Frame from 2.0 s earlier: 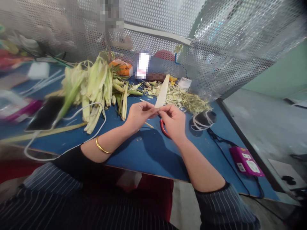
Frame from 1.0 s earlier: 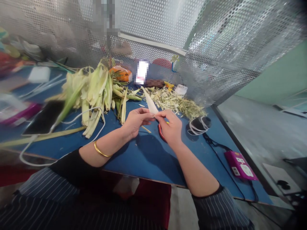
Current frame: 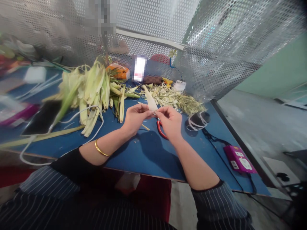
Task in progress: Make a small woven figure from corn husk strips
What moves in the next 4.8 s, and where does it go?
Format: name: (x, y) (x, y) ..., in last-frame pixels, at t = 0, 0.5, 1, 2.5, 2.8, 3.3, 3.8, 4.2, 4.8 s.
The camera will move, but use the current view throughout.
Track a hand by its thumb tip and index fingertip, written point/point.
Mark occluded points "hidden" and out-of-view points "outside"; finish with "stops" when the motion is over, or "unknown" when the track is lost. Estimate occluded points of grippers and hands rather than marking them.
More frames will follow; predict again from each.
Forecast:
pale corn husk piece: (151, 102) (150, 102) (158, 101) (155, 104) (157, 106) (158, 103) (153, 102) (153, 104) (155, 104)
right hand: (158, 112)/(158, 113) (158, 112)/(154, 112) (156, 113)/(156, 114) (157, 112)/(157, 113) (157, 112)/(157, 113) (158, 111)/(160, 107) (158, 112)/(157, 106) (157, 111)/(156, 113) (159, 111)/(159, 113)

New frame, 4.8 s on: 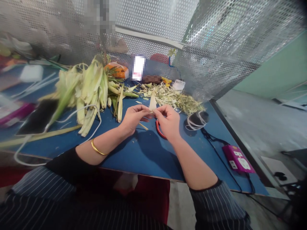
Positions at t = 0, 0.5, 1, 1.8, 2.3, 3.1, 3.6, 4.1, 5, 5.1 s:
pale corn husk piece: (153, 104) (150, 105) (154, 107) (153, 106) (151, 106) (153, 109) (151, 108) (153, 109) (153, 113) (153, 112)

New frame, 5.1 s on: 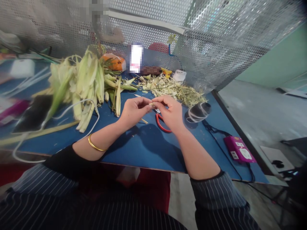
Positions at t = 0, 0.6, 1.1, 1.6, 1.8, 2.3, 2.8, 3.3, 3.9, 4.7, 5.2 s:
pale corn husk piece: (152, 104) (151, 106) (153, 107) (149, 100) (147, 98) (142, 92) (143, 94) (142, 94) (148, 98) (144, 94) (153, 107)
red and yellow scissors: (159, 117) (159, 117) (159, 117) (160, 114) (160, 113) (159, 108) (158, 110) (158, 110) (158, 116) (156, 118) (156, 118)
left hand: (154, 106)/(154, 105) (152, 105)/(151, 106) (153, 109)/(151, 110) (150, 102)/(147, 103) (147, 99)/(145, 100) (143, 94)/(141, 95) (144, 94)/(142, 96) (144, 94)/(143, 96) (149, 98)/(147, 100) (147, 94)/(144, 98) (156, 108)/(153, 110)
right hand: (156, 103)/(153, 103) (154, 106)/(154, 107) (157, 102)/(155, 104) (166, 122)/(165, 115) (166, 120)/(163, 111) (155, 118)/(157, 106) (154, 117)/(155, 109) (154, 115)/(155, 109) (160, 119)/(161, 116) (174, 108)/(172, 107) (207, 103)/(221, 103)

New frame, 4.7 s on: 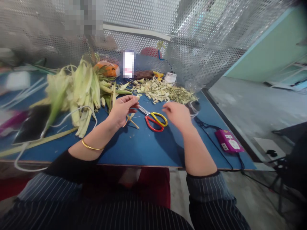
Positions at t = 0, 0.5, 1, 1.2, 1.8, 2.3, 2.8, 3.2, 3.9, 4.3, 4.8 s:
pale corn husk piece: (138, 98) (146, 109) (149, 114) (149, 114) (150, 115) (149, 116) (147, 110) (157, 119) (151, 114) (152, 118) (153, 118)
black spool with white thread: (194, 108) (194, 108) (186, 113) (187, 113) (192, 110) (192, 110) (192, 110) (192, 110) (185, 111) stops
thin white thread length: hidden hidden hidden hidden hidden hidden (163, 106) hidden hidden hidden (192, 104)
left hand: (140, 98)/(138, 101) (149, 109)/(147, 112) (151, 114)/(149, 116) (151, 115)/(150, 116) (152, 116)/(150, 118) (151, 116)/(150, 118) (150, 111)/(148, 113) (157, 121)/(156, 123) (152, 114)/(151, 116) (154, 118)/(153, 120) (154, 119)/(154, 120)
right hand: (166, 108)/(165, 108) (196, 101)/(208, 100) (191, 111)/(187, 104) (191, 113)/(185, 105) (172, 100)/(175, 99) (176, 96)/(174, 95) (168, 101)/(168, 102) (161, 115)/(157, 109) (182, 108)/(193, 99) (195, 105)/(193, 103) (201, 103)/(198, 103)

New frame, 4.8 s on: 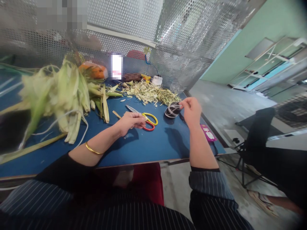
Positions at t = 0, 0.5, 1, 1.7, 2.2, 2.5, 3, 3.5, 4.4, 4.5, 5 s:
pale corn husk piece: (145, 119) (145, 121) (145, 122) (137, 112) (133, 106) (129, 103) (127, 102) (128, 101) (129, 102) (128, 102) (122, 102)
red and yellow scissors: (145, 119) (145, 119) (145, 119) (145, 119) (145, 119) (145, 119) (141, 118) (154, 126) (157, 122) (159, 124) (165, 125)
thin white thread length: (177, 105) (158, 119) (155, 115) (151, 115) (145, 110) (146, 109) (144, 107) (144, 108) (129, 118) (127, 118) (125, 119)
left hand: (147, 120)/(146, 121) (146, 120)/(148, 122) (146, 122)/(147, 125) (137, 112)/(136, 115) (132, 107)/(133, 108) (129, 104)/(128, 105) (128, 103)/(127, 104) (128, 102)/(127, 104) (130, 104)/(129, 105) (129, 103)/(127, 104) (123, 103)/(121, 105)
right hand: (183, 103)/(182, 103) (155, 127)/(151, 125) (146, 139)/(142, 139) (172, 109)/(173, 102) (157, 112)/(158, 112) (174, 118)/(173, 120) (149, 124)/(149, 118) (152, 131)/(152, 128) (155, 124)/(157, 124) (160, 127)/(162, 123) (134, 108)/(131, 105)

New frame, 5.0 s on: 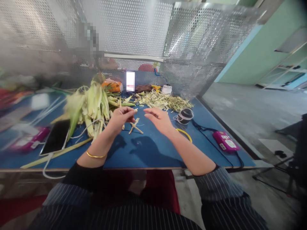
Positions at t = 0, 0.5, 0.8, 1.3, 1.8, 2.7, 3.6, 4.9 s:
pale corn husk piece: (136, 111) (141, 119) (143, 119) (127, 106) (126, 105) (140, 113) (143, 120) (144, 119)
thin white thread length: (139, 125) (142, 124) (143, 123) hidden hidden hidden (139, 133) (139, 132)
cross-shaped woven husk figure: (134, 126) (134, 126) (134, 126) (134, 126) (146, 112) (144, 113) (143, 121) (143, 120)
left hand: (137, 111)/(135, 113) (143, 120)/(142, 121) (143, 120)/(143, 120) (128, 106)/(128, 105) (127, 107)/(127, 105) (141, 114)/(139, 113) (145, 120)/(146, 120) (143, 119)/(143, 119)
right hand: (146, 115)/(144, 113) (144, 118)/(143, 120) (143, 118)/(144, 119) (142, 124)/(144, 124) (150, 118)/(150, 118) (149, 116)/(149, 117) (146, 119)/(147, 120) (149, 118)/(146, 116)

